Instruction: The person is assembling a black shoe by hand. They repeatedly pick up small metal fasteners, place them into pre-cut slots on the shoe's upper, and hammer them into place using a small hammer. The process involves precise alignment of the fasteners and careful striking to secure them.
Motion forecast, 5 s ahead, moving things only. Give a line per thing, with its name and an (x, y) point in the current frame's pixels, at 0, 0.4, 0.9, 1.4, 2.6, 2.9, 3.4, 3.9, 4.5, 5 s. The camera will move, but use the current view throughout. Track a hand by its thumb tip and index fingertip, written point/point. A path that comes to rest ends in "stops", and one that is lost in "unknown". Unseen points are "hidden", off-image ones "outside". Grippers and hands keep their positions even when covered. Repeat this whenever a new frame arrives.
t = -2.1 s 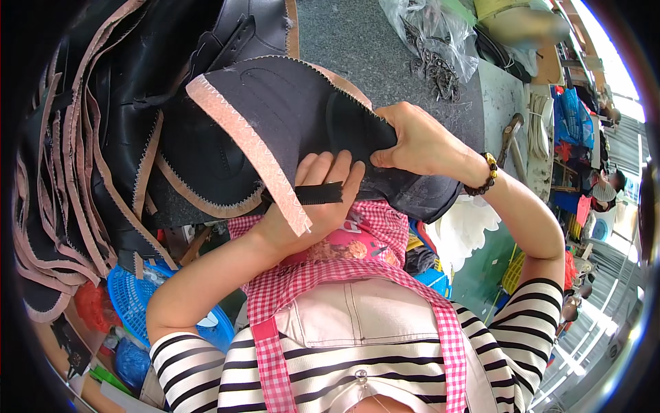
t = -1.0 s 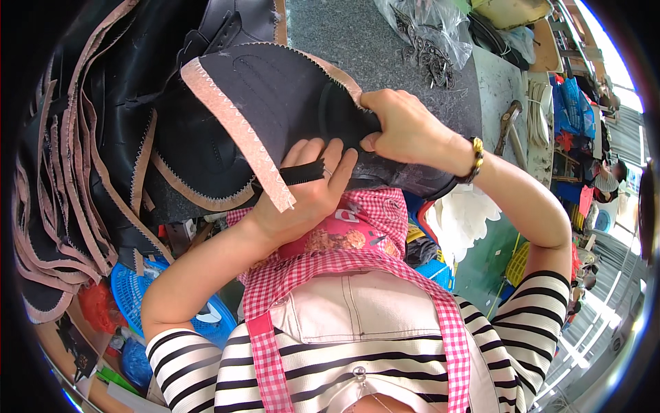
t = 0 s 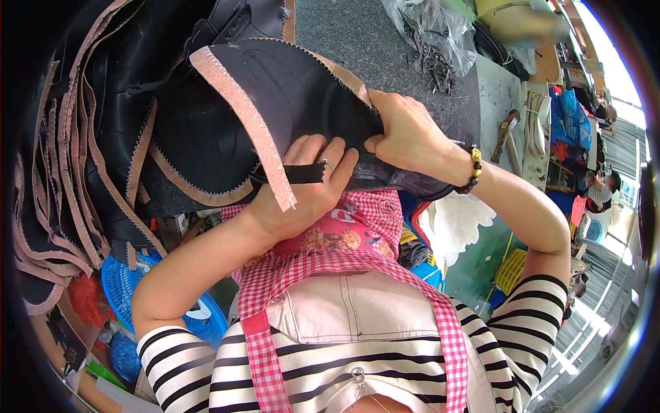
black shoe upper with tan edging: (309, 114) (311, 115) (309, 115) (308, 116) (327, 124) (327, 124) (328, 120) (320, 117) stops
small wooden-handled hammer: (509, 139) (509, 139) (509, 139) (509, 139) (509, 141) (512, 136) (417, 192) (405, 180) (402, 176) (406, 146)
left hand: (322, 184)/(349, 151) (329, 184)/(348, 149) (323, 184)/(343, 151) (324, 183)/(345, 150) (318, 188)/(337, 155) (314, 185)/(337, 153) (321, 183)/(343, 155) (322, 185)/(343, 153) (320, 184)/(337, 156) (315, 188)/(335, 161)
right hand: (375, 141)/(374, 119) (367, 143)/(369, 114) (373, 153)/(372, 140) (371, 149)/(364, 134) (512, 155)/(515, 143) (512, 148)/(518, 138) (396, 195)/(396, 187) (394, 197)/(415, 186) (393, 189)/(395, 173) (393, 166)/(391, 151)

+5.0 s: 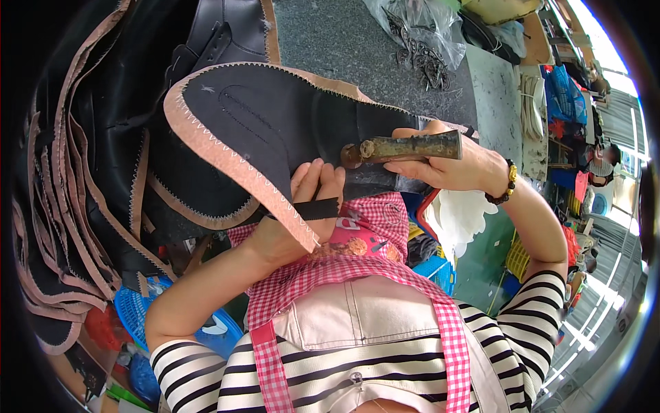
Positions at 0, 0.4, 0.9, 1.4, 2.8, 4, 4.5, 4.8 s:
black shoe upper with tan edging: (309, 129) (308, 129) (600, 132) outside outside stops
small wooden-handled hammer: (404, 150) (403, 170) (500, 111) (501, 119) stops
left hand: (317, 200)/(334, 170) (322, 201)/(325, 186) (426, 36)/(455, 13) outside (384, 216)/(378, 215) (377, 214)/(376, 223) (382, 218)/(389, 223) (383, 216)/(382, 203)
right hand: (393, 170)/(390, 155) (397, 184)/(411, 163) (491, 110)/(501, 112) (472, 105)/(474, 94) (421, 214)/(410, 194) (382, 217)/(390, 188) (397, 209)/(410, 193) (398, 187)/(402, 181)

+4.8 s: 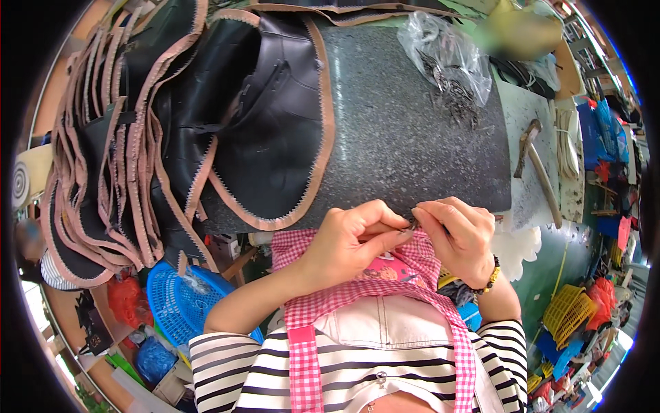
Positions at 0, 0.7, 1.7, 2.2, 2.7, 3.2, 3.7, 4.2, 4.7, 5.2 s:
black shoe upper with tan edging: (278, 114) (278, 114) (278, 114) (352, 149) (362, 177) (367, 182) (382, 195) (387, 186) (386, 189) (339, 166)
small metal fastener: (412, 223) (390, 226) (432, 179) (383, 202) (383, 209) (383, 230) (384, 235) (386, 239) (386, 244) hidden
left hand: (403, 237)/(405, 226) (383, 209)/(392, 224) (301, 100)/(255, 56) (336, 195)/(331, 173) (361, 232)/(360, 204) (371, 251)/(362, 225) (365, 248)/(364, 226) (367, 254)/(371, 236) (373, 259)/(355, 257) (339, 195)/(344, 172)
right hand: (422, 214)/(424, 208) (403, 231)/(403, 216) (428, 184)/(434, 180) (389, 204)/(388, 190) (386, 214)/(393, 204) (379, 238)/(390, 229) (390, 239)/(399, 229) (391, 240)/(395, 227) (397, 248)/(408, 225) (388, 191)/(391, 182)

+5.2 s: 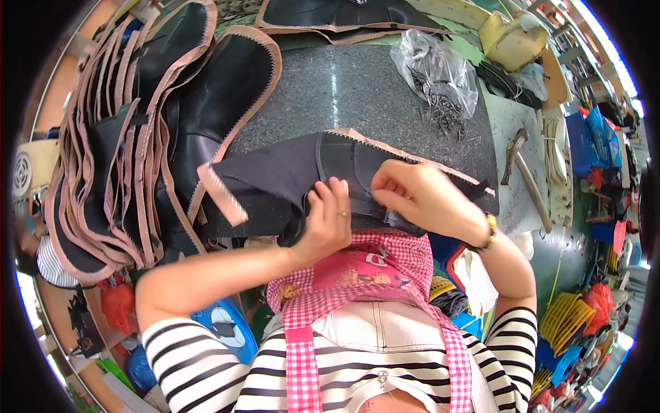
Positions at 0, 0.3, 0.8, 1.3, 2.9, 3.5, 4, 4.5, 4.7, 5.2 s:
black shoe upper with tan edging: (335, 176) (330, 180) (333, 182) (332, 176) (338, 177) (334, 175) (333, 175) (331, 178) (420, 92) (355, 17)
small wooden-handled hammer: (520, 165) (520, 165) (525, 173) (530, 182) (411, 206) (393, 193) (376, 194) (459, 125) (524, 148) (521, 151)
left hand: (334, 203)/(340, 181) (331, 213)/(340, 193) (323, 220)/(340, 189) (322, 218)/(339, 187) (334, 220)/(344, 195) (325, 221)/(336, 198) (335, 226)/(340, 207) (330, 219)/(342, 193) (365, 68)/(386, 49) outside
right hand: (380, 198)/(383, 190) (360, 193)/(377, 200) (487, 125)/(488, 122) (509, 179)/(505, 162) (391, 221)/(387, 207) (373, 206)/(378, 193) (369, 216)/(362, 186) (432, 134)/(432, 138) (516, 154)/(525, 145) (516, 158)/(520, 146)

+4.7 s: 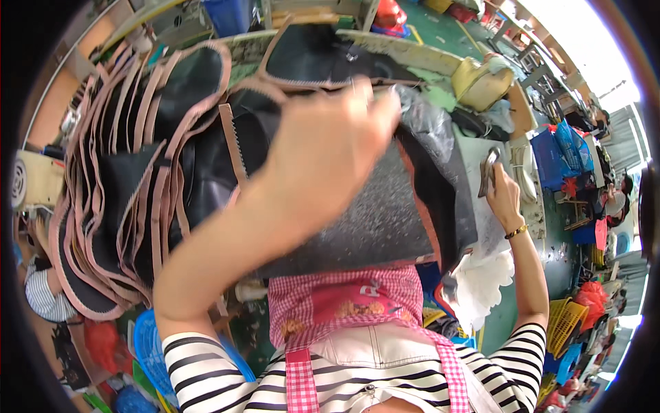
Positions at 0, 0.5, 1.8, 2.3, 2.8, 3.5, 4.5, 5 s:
black shoe upper with tan edging: (402, 145) (340, 67) stops
small wooden-handled hammer: (491, 173) (488, 176) (498, 188) stops
small metal fastener: hidden hidden (384, 273) (380, 268) (391, 280) (389, 295) (382, 264) (377, 261)
left hand: (361, 130)/(377, 112) (314, 44)/(327, 24) (376, 277)/(385, 278) (376, 281)/(383, 273) (381, 297)/(383, 283) (383, 286)/(382, 277) (379, 269)/(376, 254) (369, 268)/(368, 255)
right hand: (485, 180)/(491, 171) (485, 183)/(488, 172) (388, 266)/(376, 262) (389, 269)/(386, 256) (401, 294)/(405, 279) (404, 298)/(401, 288) (393, 270)/(392, 258) (392, 275)/(392, 259)

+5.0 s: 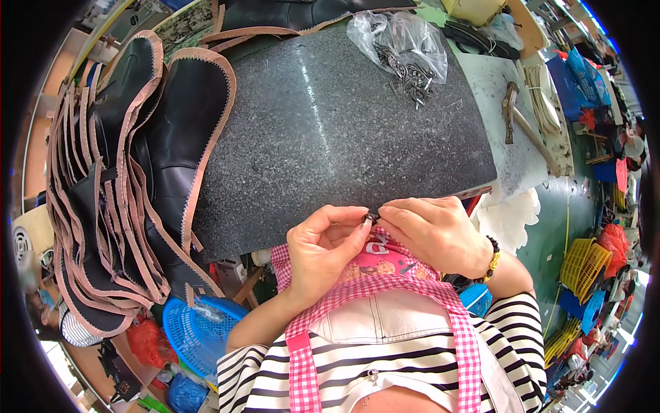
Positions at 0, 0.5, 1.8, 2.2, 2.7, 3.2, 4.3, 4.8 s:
black shoe upper with tan edging: hidden hidden hidden hidden hidden hidden (135, 128) (123, 146)
small metal fastener: (371, 218) (372, 209) hidden hidden hidden hidden (354, 173) (348, 191)
stack of black shoe uppers: (103, 191) (103, 191) (110, 208) (102, 223) (99, 234) (156, 137) (138, 165) (130, 171)
left hand: (363, 227)/(361, 211) (366, 216)/(366, 204) (76, 239)/(87, 233) (92, 232)/(91, 219) (82, 206)/(62, 197) (197, 46)/(180, 34) (115, 149)/(86, 130) (99, 147)/(79, 149)
right hand: (392, 234)/(390, 215) (392, 215)/(388, 206) (161, 257)/(159, 259) (72, 247)/(91, 244) (105, 178)/(108, 181) (241, 51)/(229, 64) (363, 176)/(362, 166) (362, 195)/(356, 186)

